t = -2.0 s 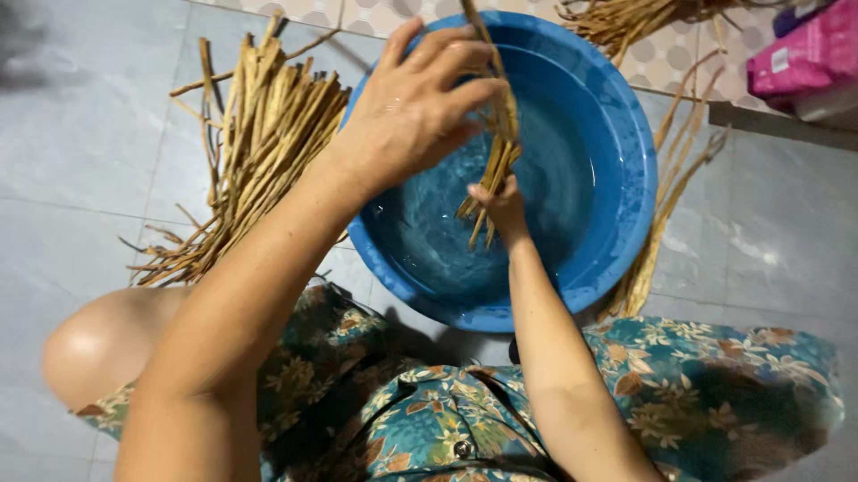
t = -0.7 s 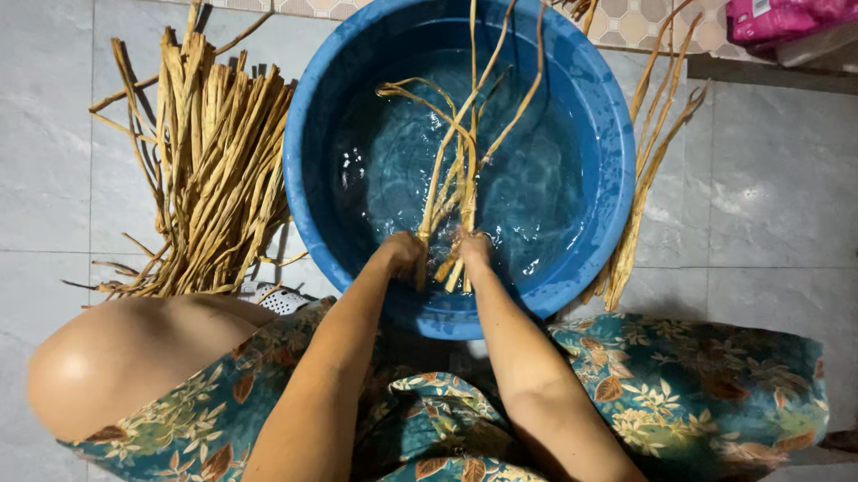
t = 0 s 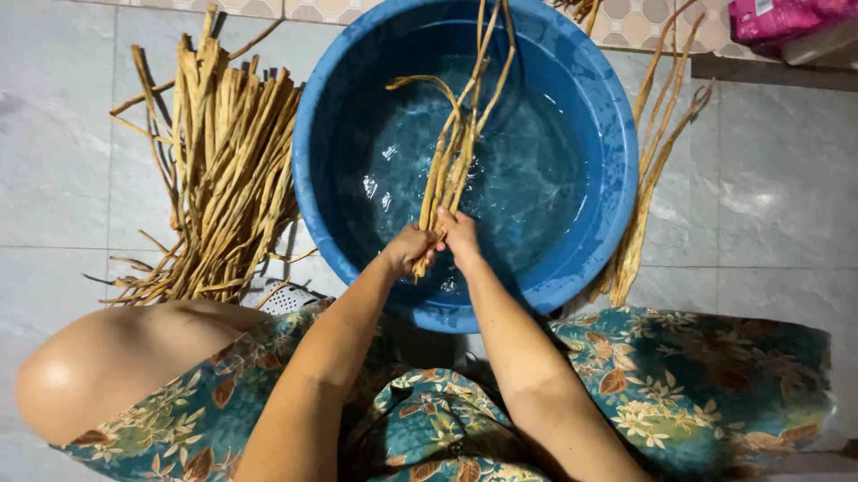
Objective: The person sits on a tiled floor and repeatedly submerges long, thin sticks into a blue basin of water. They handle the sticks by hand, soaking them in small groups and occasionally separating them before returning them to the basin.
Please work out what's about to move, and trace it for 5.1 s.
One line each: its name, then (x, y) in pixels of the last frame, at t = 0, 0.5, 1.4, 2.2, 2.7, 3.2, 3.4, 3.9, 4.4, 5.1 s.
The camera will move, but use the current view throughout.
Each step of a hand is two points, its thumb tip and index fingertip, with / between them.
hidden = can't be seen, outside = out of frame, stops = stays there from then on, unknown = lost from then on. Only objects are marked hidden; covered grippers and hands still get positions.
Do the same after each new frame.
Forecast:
bunch of long thin tan sticks: (459, 147) (418, 152) (413, 173) (408, 165) (420, 172) (396, 189) (410, 186) (413, 221) (441, 215) (424, 232)
left hand: (453, 223)/(452, 233) (391, 230)/(374, 244) (380, 250)/(367, 260) (367, 215)/(365, 222) (388, 235)/(379, 244) (339, 218)/(338, 241) (363, 210)/(370, 234) (347, 232)/(337, 251) (388, 225)/(387, 246) (362, 225)/(355, 256)
right hand: (433, 196)/(429, 207) (533, 185)/(527, 191) (506, 187)/(511, 193) (471, 170)/(486, 156) (431, 179)/(431, 187) (545, 171)/(548, 172) (449, 166)/(440, 173) (497, 182)/(499, 186) (390, 188)/(387, 193) (524, 172)/(529, 168)

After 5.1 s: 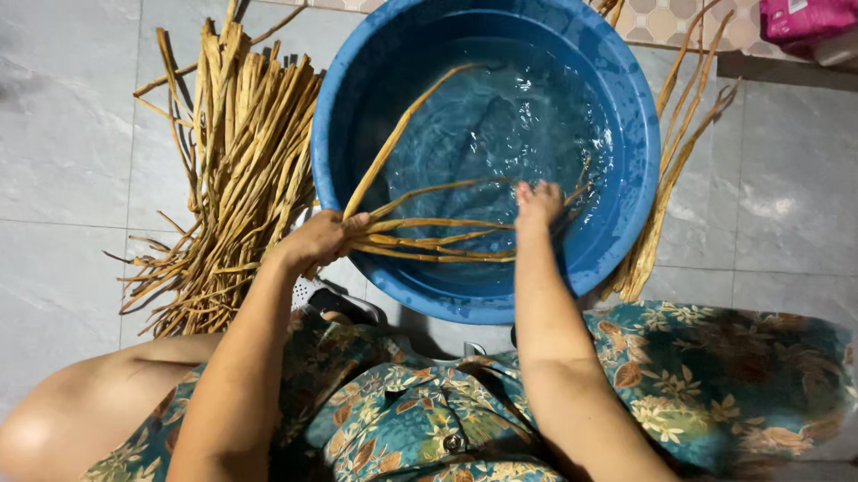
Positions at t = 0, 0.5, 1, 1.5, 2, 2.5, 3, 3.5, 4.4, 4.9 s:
bunch of long thin tan sticks: (436, 225) (466, 246) (405, 201) (438, 192) (432, 212) (431, 198) (458, 213) (467, 203) (416, 201) (413, 183)
left hand: (375, 216)/(366, 247) (420, 255)/(408, 274) (338, 195)/(335, 223) (404, 231)/(394, 232) (371, 211)/(364, 227) (378, 208)/(367, 231) (383, 229)/(377, 236) (339, 149)/(352, 158) (425, 180)/(430, 191) (421, 171)/(430, 176)
right hand: (539, 168)/(544, 164) (432, 178)/(423, 179) (556, 169)/(556, 168) (391, 182)/(379, 206) (534, 173)/(535, 175) (497, 148)/(530, 102) (398, 230)/(390, 169) (437, 196)/(436, 189) (402, 202)/(396, 203) (427, 160)/(426, 170)

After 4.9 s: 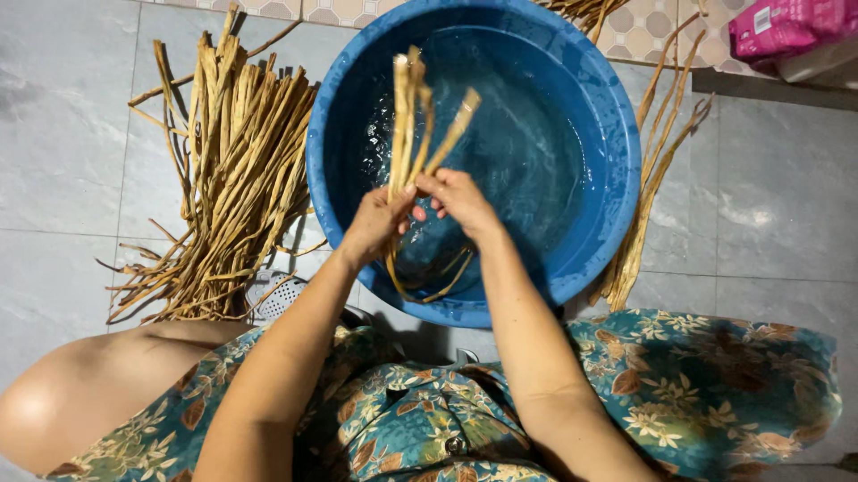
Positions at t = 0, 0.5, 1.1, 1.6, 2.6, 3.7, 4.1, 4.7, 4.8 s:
bunch of long thin tan sticks: (405, 194) (407, 196) (398, 188) (425, 209) (412, 199) (420, 206) (448, 244) (411, 196) (422, 196)
left hand: (413, 182)/(422, 187) (424, 201)/(425, 208) (407, 189)/(410, 197) (433, 208)/(433, 214) (407, 193)/(417, 209) (421, 219)/(416, 232) (445, 249)/(434, 253) (407, 197)/(413, 199) (417, 210)/(422, 208)
right hand: (419, 171)/(418, 181) (463, 151)/(453, 164) (408, 173)/(403, 180) (500, 151)/(494, 156) (500, 138)/(489, 132) (442, 153)/(434, 149) (492, 155)/(486, 156) (425, 163)/(398, 172) (427, 161)/(404, 161)

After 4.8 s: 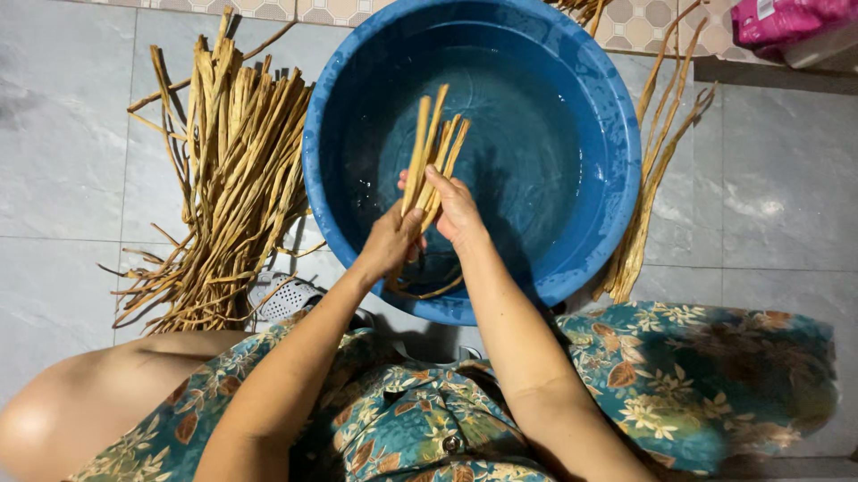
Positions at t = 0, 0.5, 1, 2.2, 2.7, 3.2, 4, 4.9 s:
bunch of long thin tan sticks: (422, 194) (468, 185) (477, 127) (400, 148) (411, 130) (424, 144) (507, 27) hidden
left hand: (417, 208)/(423, 205) (421, 238)/(417, 222) (376, 174)/(350, 137) (384, 175)/(407, 185) (410, 184)/(425, 184) (431, 243)/(410, 227) (426, 238)/(420, 229) (402, 223)/(401, 215)
right hand: (426, 158)/(403, 159) (529, 118)/(511, 120) (533, 153)/(553, 145) (404, 211)/(388, 174) (397, 197)/(398, 185) (395, 211)/(390, 222) (739, 22)/(708, 31) (614, 277)/(614, 274)

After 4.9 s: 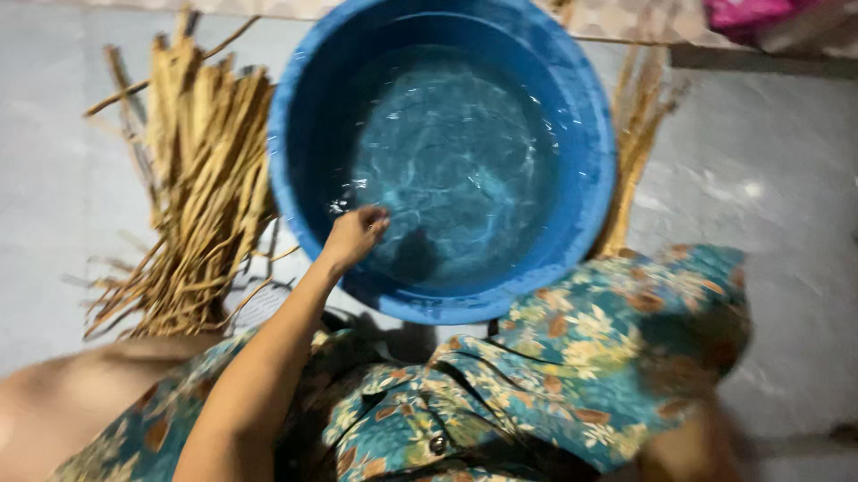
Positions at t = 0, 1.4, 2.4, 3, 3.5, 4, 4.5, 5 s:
bunch of long thin tan sticks: hidden hidden (141, 122) (433, 104) (417, 133) (415, 145) (431, 139) (433, 147)
left hand: (384, 220)/(383, 212) (237, 181)/(220, 183) (258, 106)/(246, 101) (329, 138)/(325, 97) (419, 216)/(389, 199) (415, 226)/(408, 220) (426, 227)/(430, 231) (419, 230)/(411, 245)
right hand: (598, 266)/(598, 263) (579, 192)/(569, 155) (416, 170)/(380, 51) (442, 153)/(467, 143) (414, 212)/(415, 216) (424, 229)/(428, 234) (410, 230)/(409, 229) (428, 198)/(425, 214)

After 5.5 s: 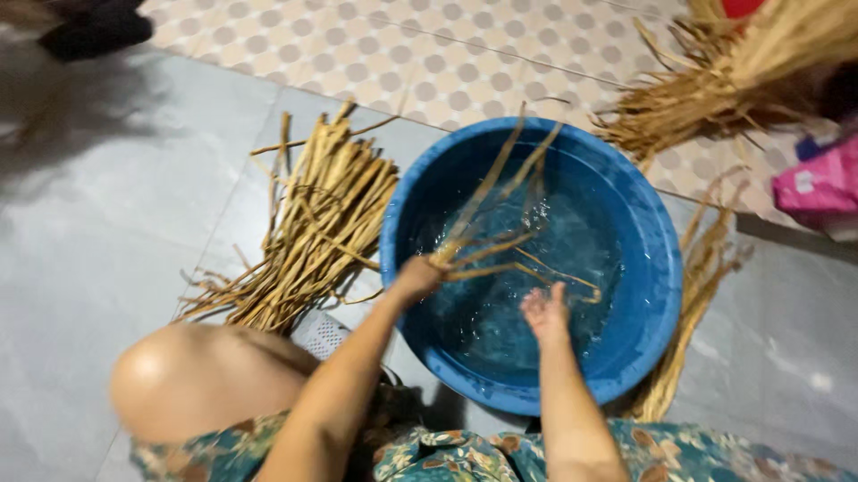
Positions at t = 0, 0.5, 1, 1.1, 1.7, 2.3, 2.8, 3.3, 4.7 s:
bunch of long thin tan sticks: (489, 228) (544, 276) (476, 249) (482, 254) (511, 272) (514, 280) (485, 265) (526, 291) (506, 284)
left hand: (459, 267)/(447, 270) (493, 322)/(482, 324) (434, 268)/(432, 279) (449, 281)/(447, 287) (468, 306)/(466, 309) (456, 322)/(466, 313) (423, 277)/(431, 277) (464, 329)/(448, 336) (460, 320)/(453, 320)
right hand: (565, 272)/(535, 279) (535, 291)/(534, 291) (564, 293)/(613, 295) (534, 283)/(591, 270) (494, 282)/(490, 287) (508, 284)/(502, 289) (568, 286)/(602, 285) (460, 288)/(460, 300) (454, 261)/(457, 263)

